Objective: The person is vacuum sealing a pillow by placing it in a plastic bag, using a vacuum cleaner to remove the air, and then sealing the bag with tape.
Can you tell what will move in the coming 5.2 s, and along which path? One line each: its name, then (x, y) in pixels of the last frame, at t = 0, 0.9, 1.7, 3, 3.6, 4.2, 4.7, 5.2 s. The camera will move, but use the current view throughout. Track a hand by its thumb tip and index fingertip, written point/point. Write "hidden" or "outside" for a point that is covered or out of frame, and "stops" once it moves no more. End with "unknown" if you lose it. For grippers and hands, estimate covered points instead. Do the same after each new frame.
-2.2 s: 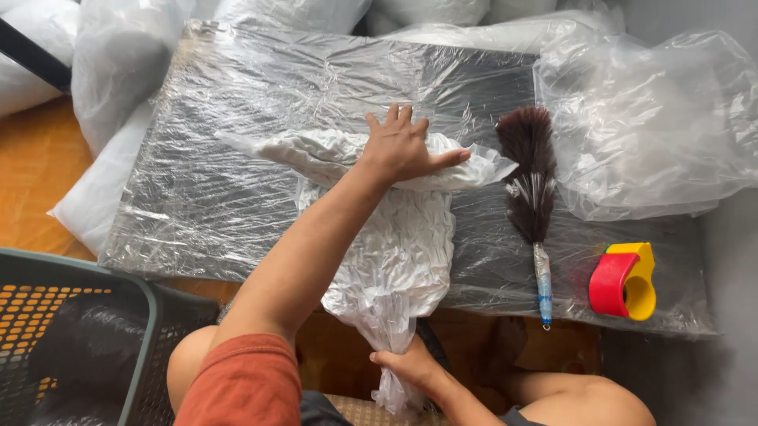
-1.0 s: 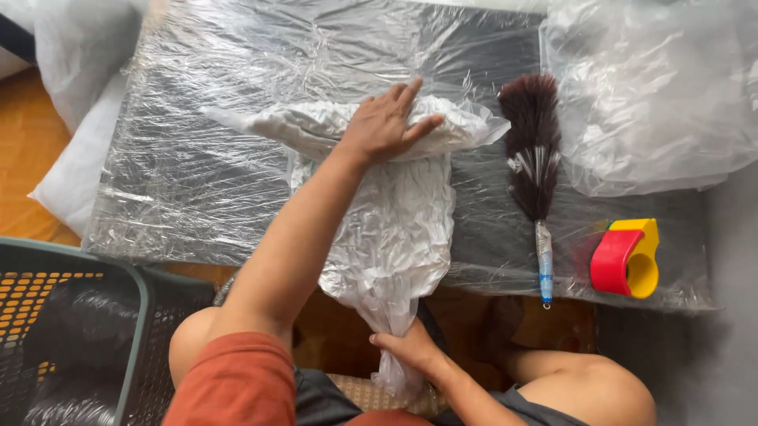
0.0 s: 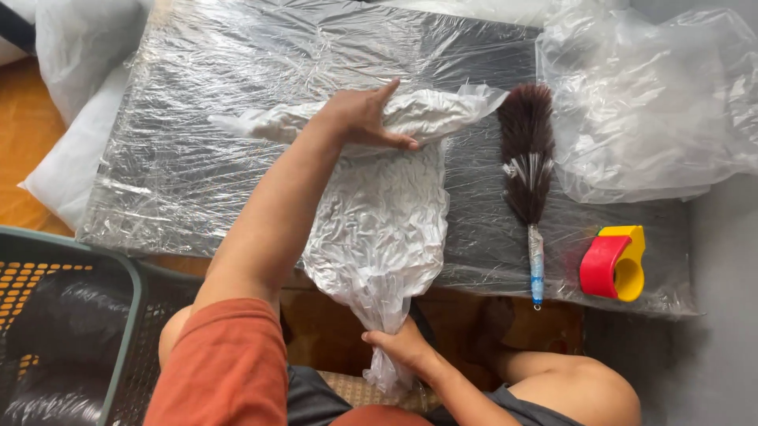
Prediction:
white pillow in clear plastic bag: (379, 189) (387, 189) (388, 200) (383, 223) (389, 230) (390, 198) (394, 189) (402, 188)
vacuum cleaner hose with grey nozzle: (423, 327) (229, 280) (236, 282) (245, 284) (251, 273) (240, 280) hidden hidden
left hand: (410, 147)/(396, 68) (419, 150)/(392, 95) (416, 163)/(397, 116) (436, 242)/(408, 176) (436, 240)/(418, 195) (429, 168)/(399, 120) (419, 151)/(426, 91) (426, 173)/(416, 89)
right hand: (371, 335)/(372, 315) (384, 335)/(381, 324) (387, 334)/(384, 314) (389, 332)/(385, 324) (387, 330)/(383, 314) (388, 336)/(384, 320) (387, 331)/(385, 316) (385, 320)/(382, 306)

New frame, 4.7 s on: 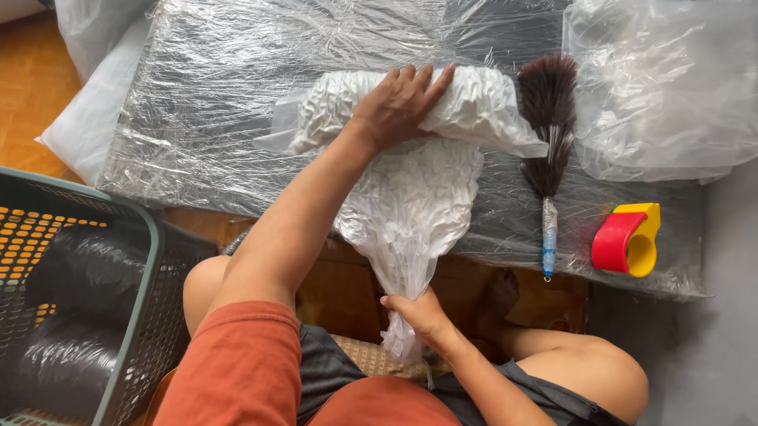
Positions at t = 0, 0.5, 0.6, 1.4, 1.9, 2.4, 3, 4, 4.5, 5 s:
white pillow in clear plastic bag: (409, 160) (416, 160) (413, 158) (414, 148) (411, 172) (420, 170) (420, 151) (419, 143) (414, 152) (417, 139)
vacuum cleaner hose with grey nozzle: hidden hidden hidden (250, 238) (258, 229) (262, 232) (255, 238) (322, 238) (319, 249) (322, 255)
left hand: (437, 124)/(450, 60) (441, 148)/(440, 59) (423, 147)/(424, 60) (458, 69)/(426, 41) (465, 185)/(436, 110) (464, 183)/(439, 105) (443, 80)/(410, 56) (363, 262)/(393, 259) (368, 294)/(402, 297) (406, 304)/(383, 287)
right hand: (391, 300)/(389, 286) (389, 289)/(387, 276) (390, 289)/(387, 278) (394, 291)/(391, 277) (392, 287)/(395, 288) (391, 288)/(396, 288) (394, 286)/(391, 275) (392, 264)/(393, 256) (380, 245)/(380, 251) (398, 217)/(391, 223)

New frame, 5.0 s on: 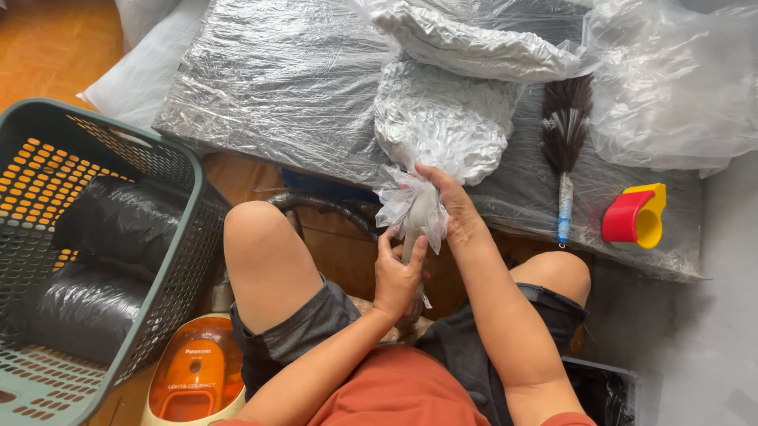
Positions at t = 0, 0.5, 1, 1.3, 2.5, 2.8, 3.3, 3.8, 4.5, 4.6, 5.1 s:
white pillow in clear plastic bag: (450, 97) (448, 97) (449, 98) (449, 101) (455, 88) (452, 93) (450, 95) (421, 121) (431, 92) (436, 89) (445, 90)
vacuum cleaner hose with grey nozzle: (343, 208) (339, 214) (339, 215) (337, 215) (355, 210) (360, 215) (329, 192) stops
left hand: (425, 243)/(401, 236) (419, 257)/(409, 256) (418, 272)/(408, 271) (416, 276)/(407, 275) (442, 226)/(426, 234) (466, 214)/(455, 216) (465, 241)/(463, 240) outside outside outside outside
right hand: (424, 168)/(415, 176) (421, 161)/(415, 168) (426, 167)/(413, 172) (426, 172)/(413, 174) (460, 180)/(463, 183) (466, 191)/(473, 194) (468, 194)/(478, 199) (470, 197)/(483, 186) (464, 201)/(473, 197) (466, 203)/(475, 200) (467, 205)/(473, 205)

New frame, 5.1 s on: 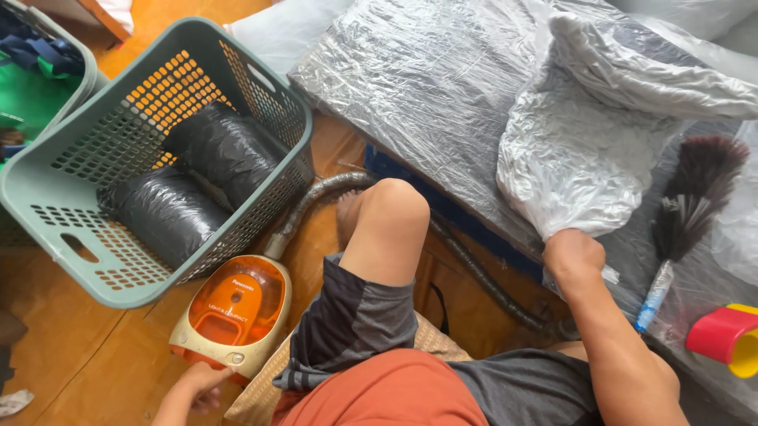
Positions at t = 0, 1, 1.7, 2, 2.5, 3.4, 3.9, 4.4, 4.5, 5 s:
white pillow in clear plastic bag: (589, 130) (601, 132) (614, 83) (596, 105) (575, 128) (605, 133) (601, 144) (651, 115) (645, 107) (576, 126)
left hand: (236, 366)/(222, 383) (542, 134)/(502, 148) (648, 121)/(605, 96) (648, 206)/(657, 153) (555, 103)/(528, 107) (614, 236)/(641, 194) (542, 150)/(498, 139) (728, 161)/(742, 118) (729, 225)/outside (588, 224)/(600, 176)
right hand: (559, 250)/(563, 252) (573, 246)/(566, 255) (566, 234)/(562, 246) (527, 206)/(535, 213) (514, 228)/(523, 231) (516, 246)/(522, 253) (525, 253)/(532, 262) (543, 218)/(542, 216) (540, 215)/(533, 203) (513, 234)/(515, 245)

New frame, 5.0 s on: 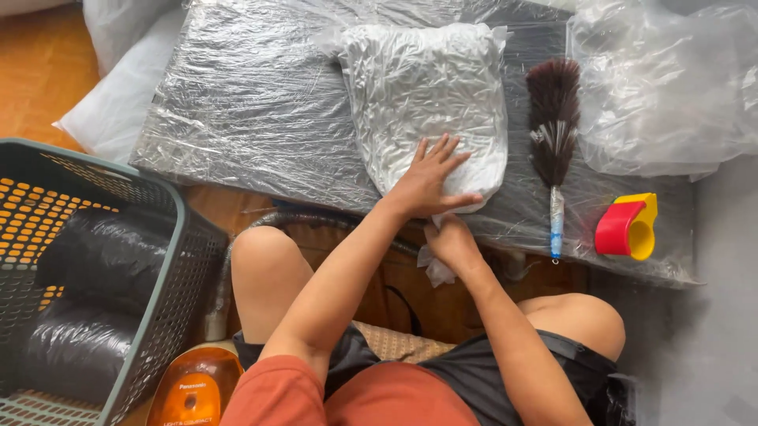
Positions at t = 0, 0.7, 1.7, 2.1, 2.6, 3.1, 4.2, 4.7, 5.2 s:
white pillow in clear plastic bag: (426, 109) (466, 70) (460, 108) (468, 109) (466, 112) (465, 114) (466, 129) (468, 113) (466, 117)
left hand: (475, 196)/(465, 147) (523, 125)/(505, 50) (418, 197)/(406, 203) (427, 187)/(415, 194) (445, 228)/(444, 227) (453, 242)/(449, 233) (449, 245)/(450, 239) (440, 239)/(441, 240) (443, 239)/(447, 238)
right hand: (425, 226)/(433, 233) (437, 204)/(442, 213) (438, 218)/(444, 226) (438, 222)/(446, 228) (435, 237)/(443, 240) (448, 244)/(459, 239) (435, 288)/(434, 258) (603, 318)/(604, 301) (626, 256)/(651, 255)

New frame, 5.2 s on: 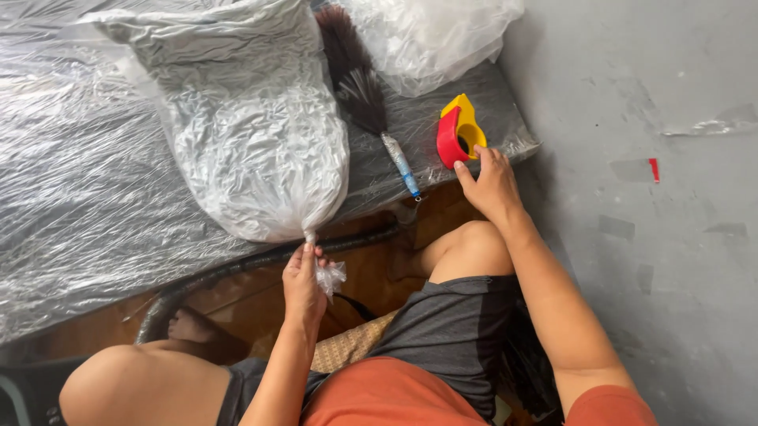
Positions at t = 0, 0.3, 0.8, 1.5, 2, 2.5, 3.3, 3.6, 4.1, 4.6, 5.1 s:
white pillow in clear plastic bag: (249, 118) (254, 135) (254, 140) (249, 148) (233, 145) (240, 146) (243, 153) (251, 157) (259, 164) stops
red and yellow tape dispenser: (459, 131) (453, 127) (468, 126) (380, 237) (351, 240) (350, 241) (357, 252) (390, 253) (396, 257) (393, 261) (377, 266)
left hand: (307, 244)/(313, 239) (309, 248)/(318, 244) (314, 251)/(320, 248) (307, 252)/(321, 257) (286, 254)/(306, 263) (297, 250)/(316, 259) (294, 252)/(313, 266) (293, 255)/(314, 268) (292, 253)/(313, 267) (292, 255)/(312, 267) (296, 255)/(313, 260)
right hand: (458, 165)/(477, 151) (438, 150)/(461, 139) (454, 137)/(479, 132) (397, 225)/(385, 226) (356, 234)/(366, 241) (357, 241)/(369, 242) (364, 252)/(375, 254) (396, 255)/(408, 256) (401, 262)/(417, 261) (399, 271)/(414, 262) (373, 278)/(394, 264)

